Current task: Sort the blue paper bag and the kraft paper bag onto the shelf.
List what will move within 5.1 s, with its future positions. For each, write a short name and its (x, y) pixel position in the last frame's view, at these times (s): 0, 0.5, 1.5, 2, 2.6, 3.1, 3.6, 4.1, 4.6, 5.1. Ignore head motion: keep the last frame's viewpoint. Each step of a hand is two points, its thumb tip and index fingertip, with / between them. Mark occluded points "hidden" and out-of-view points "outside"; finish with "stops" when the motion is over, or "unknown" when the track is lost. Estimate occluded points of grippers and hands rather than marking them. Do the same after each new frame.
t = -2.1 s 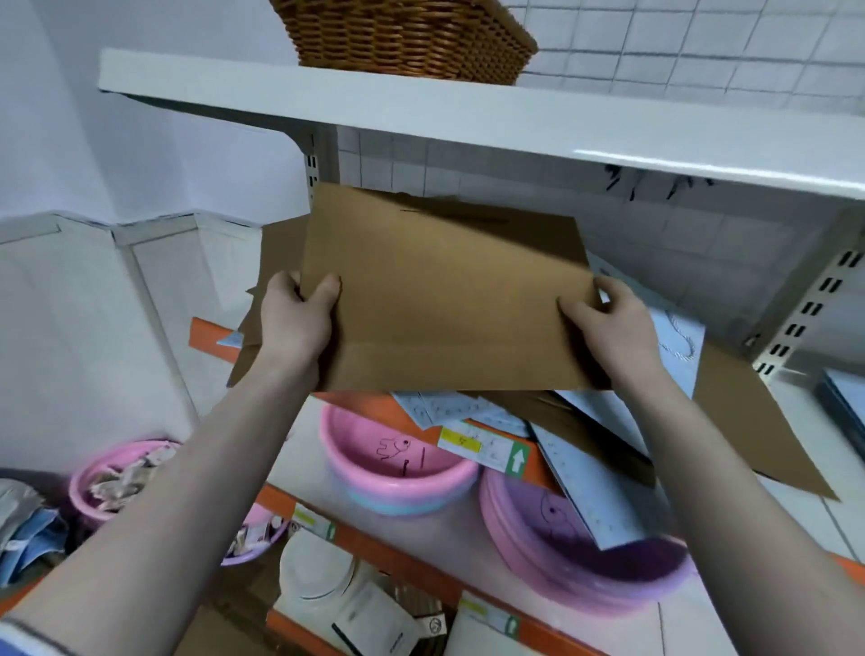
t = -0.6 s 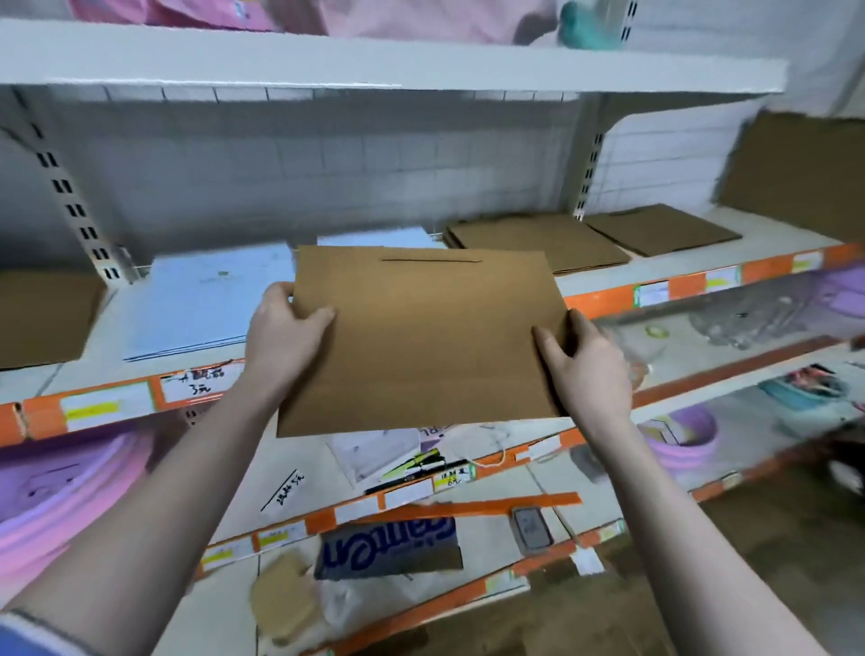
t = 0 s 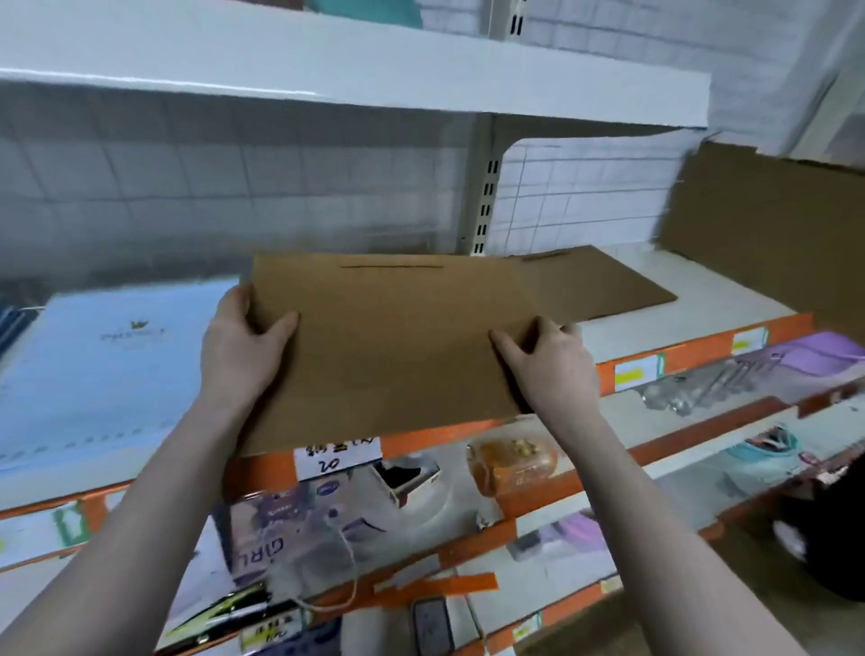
kraft paper bag with tucked-in handle: (389, 349) (525, 322) (560, 300) (556, 298) (562, 291) (565, 286) (565, 286) hidden hidden hidden
left hand: (290, 309)/(250, 281) (488, 306)/(439, 293) (535, 286)/(502, 283) (527, 288)/(502, 292) (539, 279)/(507, 277) (536, 340)/(500, 320) (433, 550)/(356, 556) unknown
right hand: (496, 324)/(533, 334) (621, 296)/(631, 280) (640, 283)/(645, 283) (638, 282)/(643, 284) (631, 278)/(641, 268) (623, 325)/(625, 308) (539, 423)/(529, 374) (281, 637)/(266, 521) outside outside

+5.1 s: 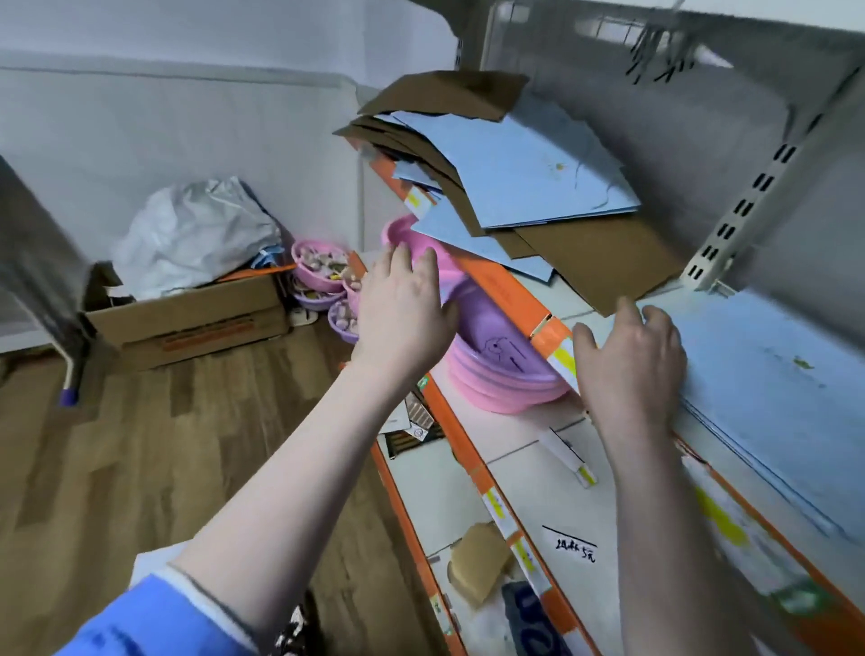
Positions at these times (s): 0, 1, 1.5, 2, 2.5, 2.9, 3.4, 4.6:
blue PRINCE paper bag: (541, 173) (541, 173) (520, 182) (534, 185) (543, 147) (535, 157) (571, 220) (764, 393)
left hand: (448, 291)/(422, 246) (473, 128)/(462, 110) (530, 143)/(525, 137) (541, 146)/(533, 134) (532, 106)/(529, 105) (522, 113)/(522, 104) (560, 169)/(562, 159) (730, 333)/(707, 324)
right hand: (586, 326)/(623, 308) (536, 174)/(569, 169) (532, 173)/(559, 183) (535, 177)/(570, 185) (536, 182)/(581, 193) (530, 175)/(569, 186) (578, 232)/(597, 262) (851, 450)/outside

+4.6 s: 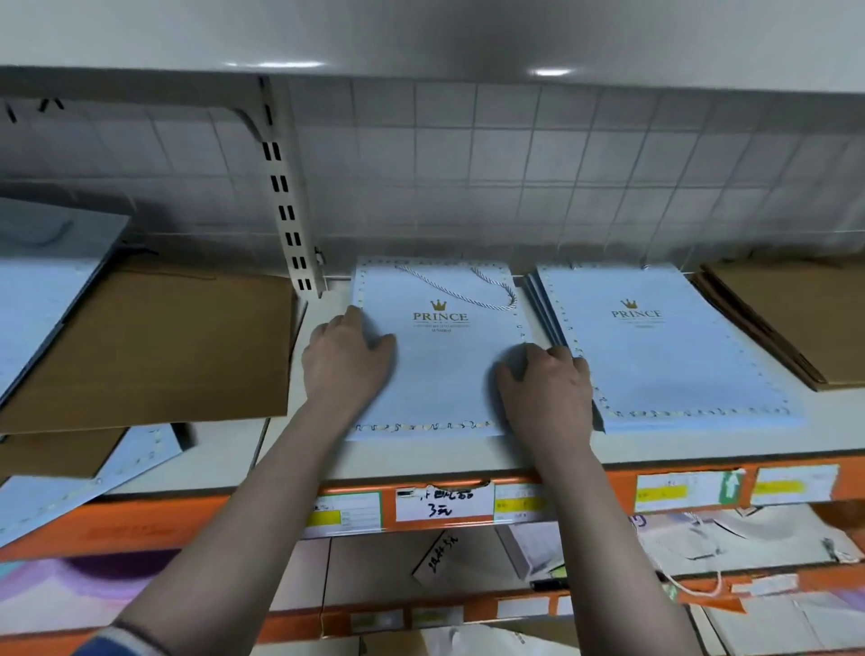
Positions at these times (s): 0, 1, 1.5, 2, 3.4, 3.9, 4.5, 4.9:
blue PRINCE paper bag: (437, 348) (429, 323) stops
kraft paper bag with loose cord handle: outside outside outside outside outside outside (564, 480) (733, 414)
left hand: (384, 332)/(362, 338) (335, 339)/(294, 305) outside outside outside outside (492, 531)/(356, 439) (760, 408)/(646, 357)
right hand: (512, 357)/(525, 360) (454, 359)/(488, 338) (117, 436)/(184, 408) outside outside outside/(3, 601) outside outside

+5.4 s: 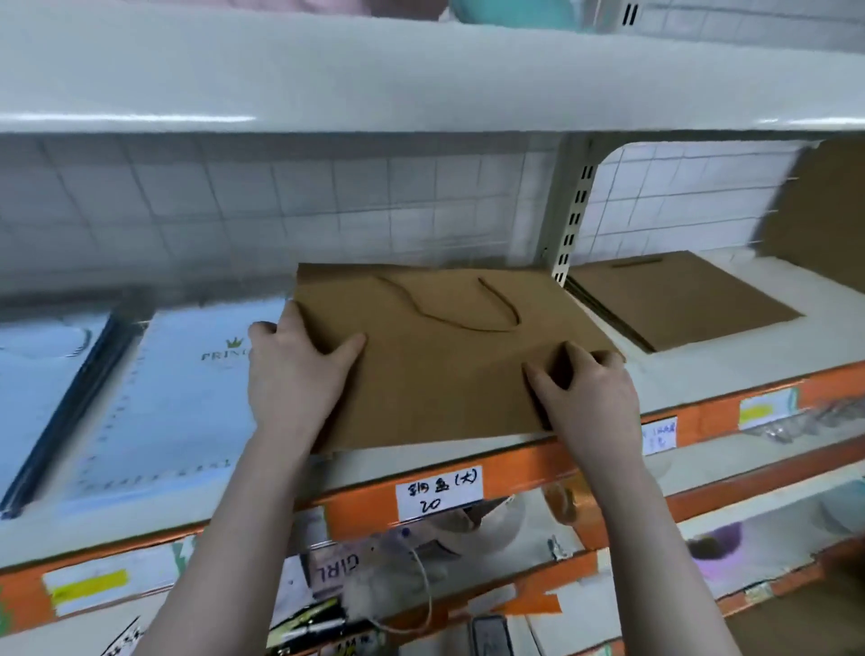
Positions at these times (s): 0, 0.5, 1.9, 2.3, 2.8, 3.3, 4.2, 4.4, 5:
kraft paper bag with loose cord handle: (439, 354) (468, 344) (444, 337) (429, 324) stops
left hand: (360, 329)/(300, 309) (439, 330)/(389, 331) (429, 328)/(387, 321) (392, 392)/(324, 362) outside unknown
right hand: (527, 362)/(561, 356) (588, 328)/(598, 317) (560, 311)/(570, 295) (518, 351)/(521, 313) (296, 486)/(308, 395) outside outside outside outside

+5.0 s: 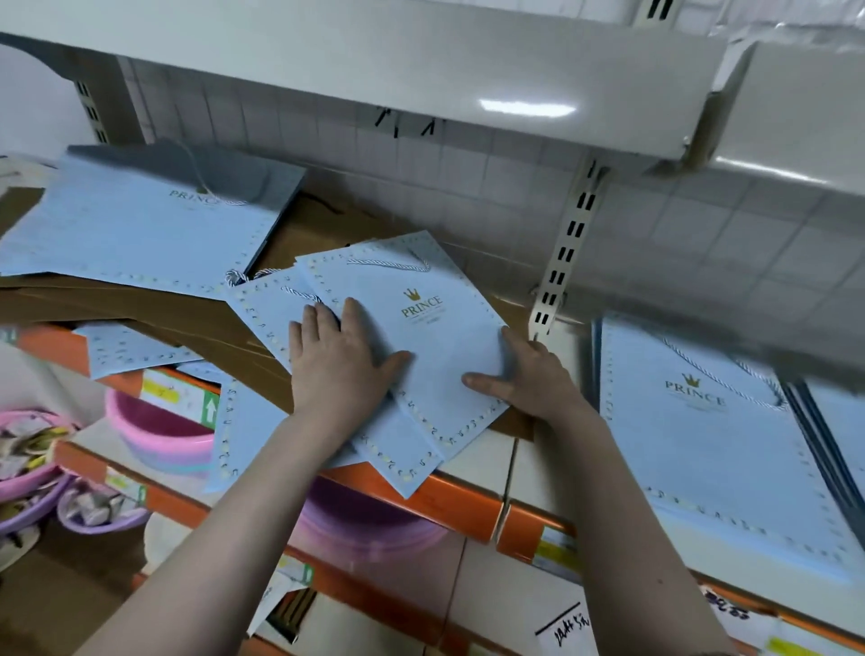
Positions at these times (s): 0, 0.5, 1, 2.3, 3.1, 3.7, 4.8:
blue PRINCE paper bag: (422, 338) (395, 322) (430, 358) outside outside outside outside
left hand: (409, 346)/(346, 311) (367, 325)/(323, 271) (394, 306)/(329, 272) outside/(857, 453) outside/(863, 442) outside/(832, 436) (638, 555)/(561, 483)
right hand: (458, 377)/(495, 339) (447, 372)/(494, 332) (502, 377)/(558, 350) outside outside outside (767, 547)/(771, 496)

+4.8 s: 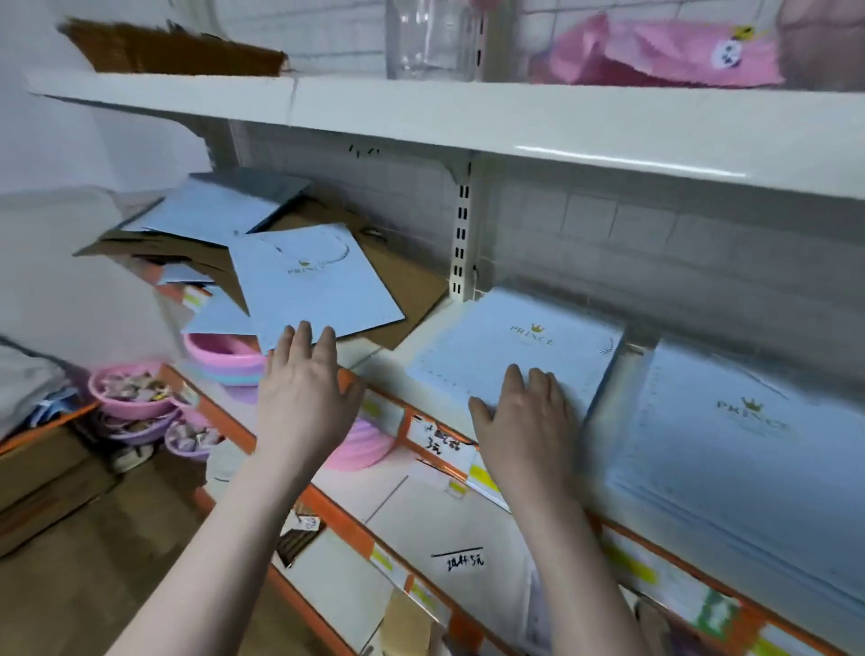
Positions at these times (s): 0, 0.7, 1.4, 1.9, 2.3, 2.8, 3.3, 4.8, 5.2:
blue PRINCE paper bag: (230, 203) (230, 203) (230, 203) (222, 206) (212, 200) (180, 195) (155, 215) (428, 379) (417, 365)
left hand: (361, 367)/(322, 317) (157, 325)/(125, 290) (177, 215)/(159, 196) (215, 207)/(203, 204) (207, 197)/(192, 179) (171, 188)/(159, 175) (142, 199)/(156, 196) (426, 340)/(412, 323) (424, 327)/(396, 325)
right hand: (474, 398)/(510, 380) (267, 328)/(308, 304) (240, 244)/(270, 232) (226, 224)/(263, 231) (223, 216)/(255, 215) (195, 200)/(235, 186) (166, 215)/(205, 207) (464, 417)/(490, 439) (473, 388)/(486, 403)

